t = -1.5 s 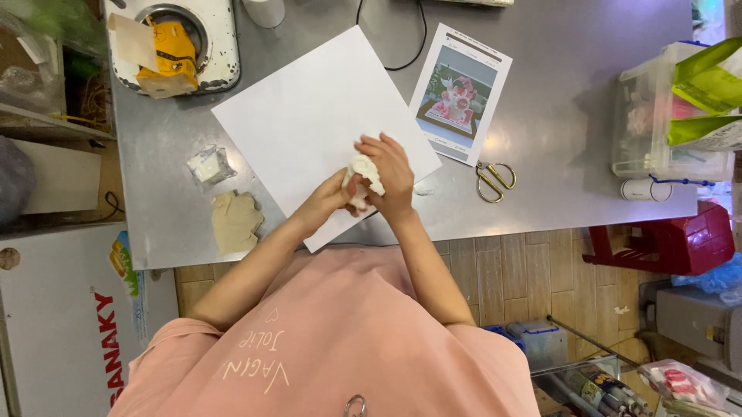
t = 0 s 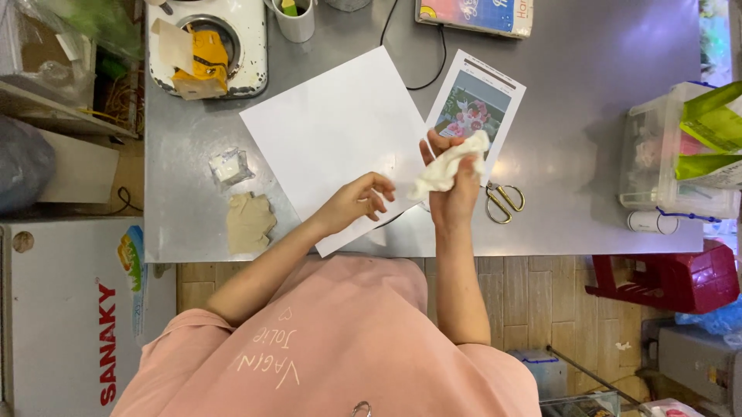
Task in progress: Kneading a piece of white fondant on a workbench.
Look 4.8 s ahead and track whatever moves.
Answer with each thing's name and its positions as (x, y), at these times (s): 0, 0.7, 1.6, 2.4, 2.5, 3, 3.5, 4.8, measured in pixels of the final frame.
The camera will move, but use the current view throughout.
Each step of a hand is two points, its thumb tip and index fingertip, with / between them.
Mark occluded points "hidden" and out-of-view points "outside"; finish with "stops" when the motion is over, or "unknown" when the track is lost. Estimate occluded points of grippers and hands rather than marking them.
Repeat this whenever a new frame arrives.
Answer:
white fondant lump: (452, 163) (506, 140) (367, 206) (489, 177) (422, 168) (388, 192) (399, 203) (418, 176)
left hand: (387, 200)/(387, 198) (398, 202)/(399, 190) (386, 198)/(401, 185) (292, 119)/(301, 122) (286, 119)/(298, 127) (358, 154)/(377, 130) (370, 162)/(414, 132) (380, 173)/(375, 112)
right hand: (477, 156)/(453, 145) (510, 151)/(480, 135) (345, 222)/(350, 197) (467, 182)/(474, 176) (403, 209)/(428, 151) (443, 175)/(410, 189) (444, 180)/(419, 163) (400, 172)/(401, 151)

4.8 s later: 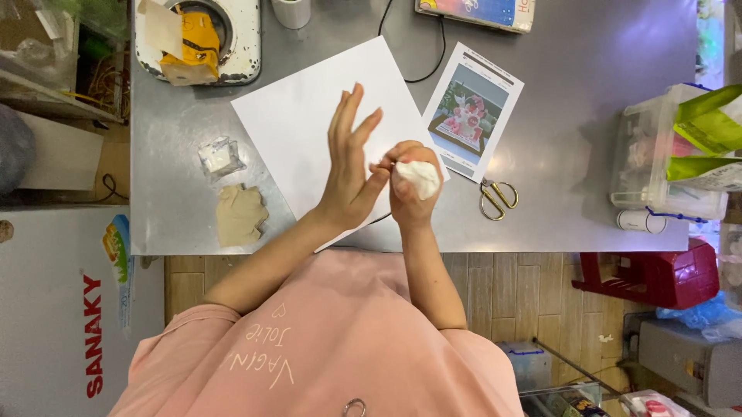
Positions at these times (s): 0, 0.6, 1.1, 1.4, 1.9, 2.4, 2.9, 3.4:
white fondant lump: (417, 178) (370, 200) (361, 279) (382, 253) (387, 216) (424, 201) (429, 184) (361, 216)
left hand: (381, 174)/(378, 112) (365, 186)/(364, 171) (339, 288)/(334, 292) (356, 282)/(338, 287) (389, 196)/(377, 224) (411, 226)/(374, 217) (427, 185)/(446, 162) (366, 151)/(366, 185)
right hand: (400, 173)/(401, 152) (356, 221)/(360, 157) (380, 274)/(359, 250) (406, 287)/(398, 250) (377, 200)/(378, 195) (495, 189)/(449, 179) (463, 231)/(468, 165) (328, 241)/(350, 181)

